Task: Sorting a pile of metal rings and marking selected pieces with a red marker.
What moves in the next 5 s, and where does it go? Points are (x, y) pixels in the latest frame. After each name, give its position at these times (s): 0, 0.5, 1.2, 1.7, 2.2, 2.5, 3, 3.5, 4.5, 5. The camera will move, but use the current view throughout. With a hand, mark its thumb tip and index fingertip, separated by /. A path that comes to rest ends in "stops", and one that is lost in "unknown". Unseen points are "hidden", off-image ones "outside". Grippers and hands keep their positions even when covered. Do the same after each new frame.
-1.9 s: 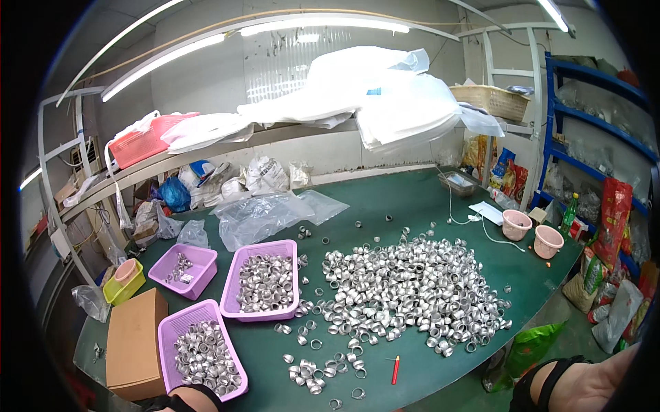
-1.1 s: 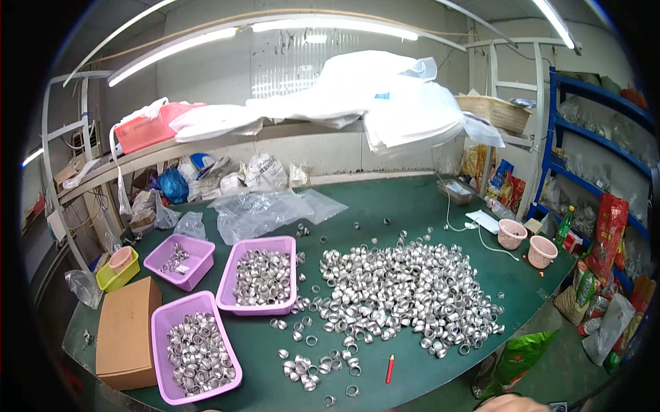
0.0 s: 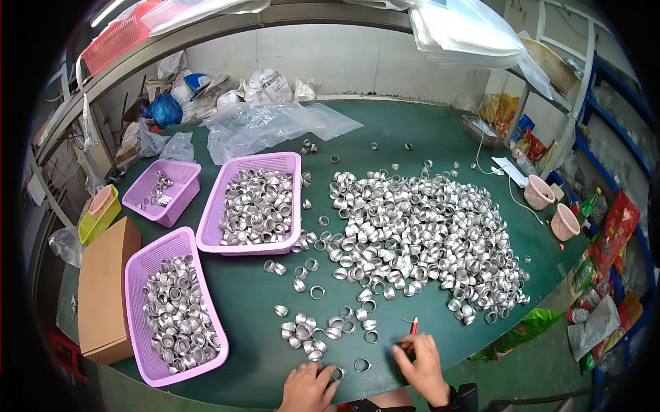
red marker pencil: (414, 330) (410, 344) (395, 379) (396, 383) (394, 380) (389, 381) (360, 372) (385, 380) (392, 355) (393, 340)
silver metal ring: (362, 365) (366, 369) (353, 387) (362, 392) (359, 389) (355, 389) (298, 397) (328, 395) (294, 384) hidden
silver metal ring: (337, 373) (337, 373) (337, 373) (337, 373) (337, 373) (337, 373) (338, 374) (350, 391) (295, 385) hidden
left hand: (338, 383)/(331, 368) (363, 382)/(360, 377) (354, 403)/(348, 388) (363, 401)/(356, 379) (361, 399)/(354, 386) (360, 401)/(351, 378) (320, 404)/(321, 390) (346, 395)/(344, 383) (302, 387)/(300, 392) (255, 272)/(249, 234)
right hand: (393, 353)/(400, 341) (426, 339)/(417, 330) (368, 394)/(370, 379) (370, 394)/(371, 380) (369, 391)/(372, 380) (367, 389)/(368, 381) (350, 378)/(349, 365) (355, 399)/(360, 380) (373, 359)/(378, 354) (372, 349)/(383, 341)

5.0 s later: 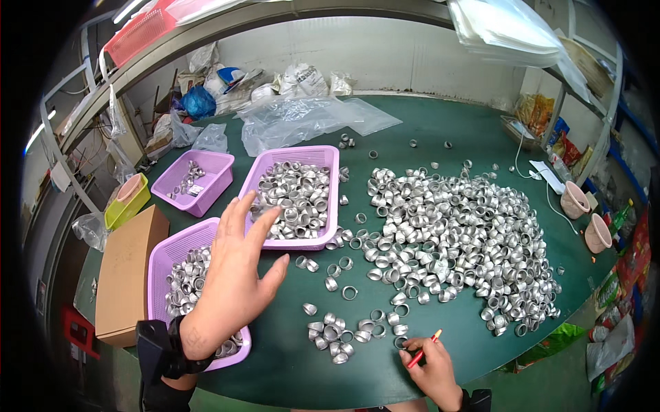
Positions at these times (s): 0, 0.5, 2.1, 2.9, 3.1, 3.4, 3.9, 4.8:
red marker pencil: (424, 349) (403, 358) (413, 394) (377, 360) (397, 375) (390, 365) (431, 364) (417, 370)
silver metal ring: (401, 342) (383, 363) (380, 398) hidden hidden hidden hidden hidden
silver metal ring: (340, 358) (349, 363) (362, 398) hidden hidden hidden hidden hidden
silver metal ring: (346, 349) (346, 349) (346, 349) (359, 353) (367, 366) (372, 366) (400, 376) (382, 380)
silver metal ring: (335, 348) (335, 348) (335, 348) (335, 348) (341, 352) (351, 369) (381, 380) (357, 383)
left hand: (288, 271)/(284, 230) (355, 375)/(347, 368) (363, 406)/(360, 390) (338, 362)/(330, 363) (351, 362)/(341, 361) (355, 381)/(344, 374) (381, 393)/(373, 375) (362, 393)/(355, 376)
right hand: (401, 356)/(413, 350) (384, 377)/(395, 366) (377, 410)/(392, 390) (367, 366)/(367, 359) (389, 380)/(385, 373) (377, 377)/(384, 368) (402, 388)/(409, 372) (380, 390)/(393, 373)

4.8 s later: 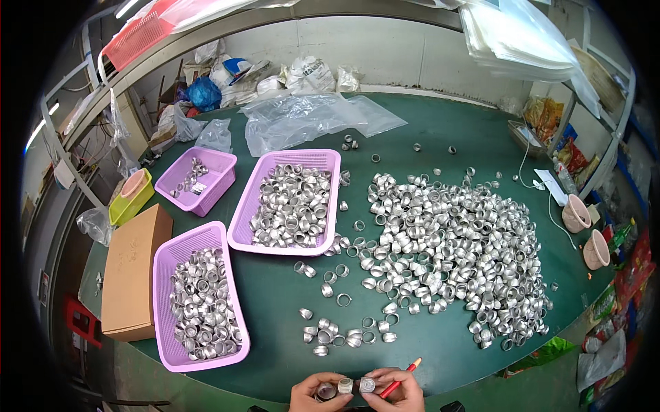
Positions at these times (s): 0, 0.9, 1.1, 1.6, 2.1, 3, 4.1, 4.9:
red marker pencil: (400, 378) (389, 360) (367, 336) (392, 368) (394, 378) (396, 392) outside (402, 398)
silver metal ring: (367, 385) (328, 409) hidden hidden hidden hidden hidden hidden
silver metal ring: (344, 386) (316, 411) hidden hidden hidden hidden hidden hidden
silver metal ring: (321, 350) (321, 350) (321, 350) (330, 368) (331, 373) (345, 398) outside (287, 395)
silver metal ring: (354, 341) (354, 341) (359, 347) (372, 360) stops
left hand: (349, 394)/(344, 378) (330, 394)/(336, 396) (319, 362)/(316, 356) (329, 380)/(329, 374) (285, 243)/(269, 204) (338, 405)/(341, 388) outside/(348, 405) (299, 402)/(277, 385)
right hand: (365, 394)/(378, 379) (358, 373)/(368, 363) (357, 347)/(360, 337) (369, 377)/(383, 374) (371, 387)/(384, 386) (368, 400)/(369, 387) (374, 406)/(383, 401) (381, 391)/(370, 385)

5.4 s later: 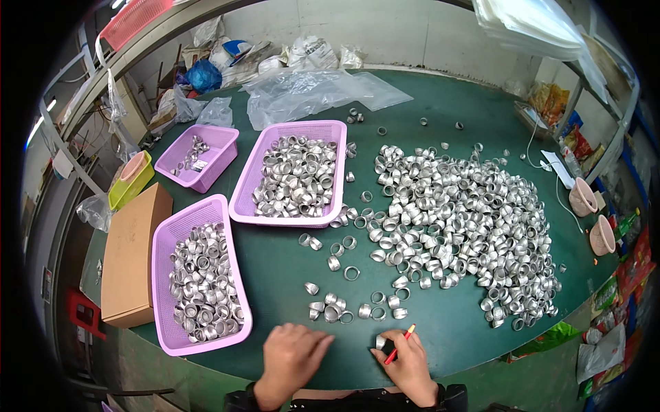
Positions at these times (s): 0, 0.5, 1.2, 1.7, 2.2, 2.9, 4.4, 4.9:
red marker pencil: (399, 346) (391, 363) (402, 375) (410, 377) (407, 382) (405, 391) (393, 329) (408, 351)
silver metal ring: (382, 341) (373, 353) (367, 373) (378, 381) (373, 381) (368, 387) (343, 335) hidden
silver metal ring: (345, 316) (349, 342) (354, 374) (356, 381) (355, 382) (351, 391) hidden hidden
left hand: (325, 339)/(318, 337) (350, 353)/(344, 351) (352, 383)/(350, 366) (350, 387)/(354, 369) (358, 389)/(351, 371) (355, 398)/(347, 381) (355, 327)/(352, 320) (275, 206)/(262, 178)
right hand: (375, 351)/(385, 336) (383, 363)/(381, 351) (366, 383)/(380, 373) (380, 390)/(393, 375) (372, 392)/(387, 374) (365, 398)/(382, 384) (382, 336)/(379, 325) (388, 356)/(394, 349)

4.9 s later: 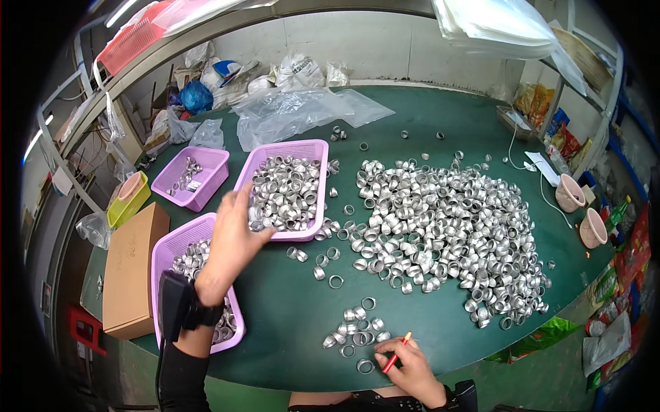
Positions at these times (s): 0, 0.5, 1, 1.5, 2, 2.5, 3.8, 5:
red marker pencil: (397, 353) (392, 361) (400, 363) (381, 395) (381, 390) (384, 394) (376, 373) (385, 385)
silver metal ring: hidden hidden (385, 360) (343, 392) (351, 390) (351, 391) (280, 318) (267, 295)
silver metal ring: (364, 366) (364, 366) (318, 363) (313, 388) (319, 383) (333, 391) (290, 331) (283, 323)
silver metal ring: hidden hidden (348, 350) (348, 350) (348, 350) (348, 350) (357, 366) (353, 383)
left hand: (266, 219)/(253, 194) (357, 316)/(342, 323) (325, 374)/(320, 367) (332, 396)/(329, 381) (322, 393)/(339, 380) (345, 405)/(337, 386) (298, 328)/(294, 320) (325, 387)/(344, 375)
right hand: (378, 359)/(383, 351) (375, 366)/(380, 359) (381, 371)/(386, 357) (349, 405)/(358, 387) (358, 402)/(365, 383) (356, 405)/(362, 390) (363, 382)/(366, 374) (359, 394)/(368, 381)

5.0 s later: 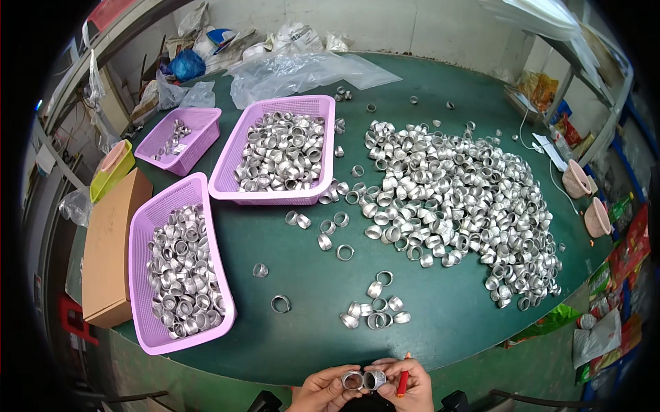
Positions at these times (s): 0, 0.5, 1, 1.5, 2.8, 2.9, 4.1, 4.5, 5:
red marker pencil: (404, 376) (431, 355) (391, 389) (405, 375) (387, 382) (387, 382) (376, 373) (383, 368) (381, 368)
silver metal ring: (374, 379) (384, 337) stops
silver metal ring: (353, 380) (344, 379) (355, 383) (345, 377) (345, 378) (346, 377) (339, 363) (339, 362) (349, 374)
left hand: (335, 382)/(356, 365) (343, 387)/(337, 364) (352, 397)/(354, 377) (338, 382)/(338, 368) (333, 380)/(340, 367) (335, 381)/(342, 367) (341, 373)/(336, 357) (342, 373)/(335, 358) (350, 384)/(343, 365)
right hand: (375, 387)/(384, 372) (404, 357)/(418, 348) (361, 395)/(372, 391) (390, 368)/(379, 360) (350, 385)/(367, 370) (349, 386)/(366, 373) (355, 368)/(361, 367) (360, 366)/(362, 361) (360, 371)/(361, 357)

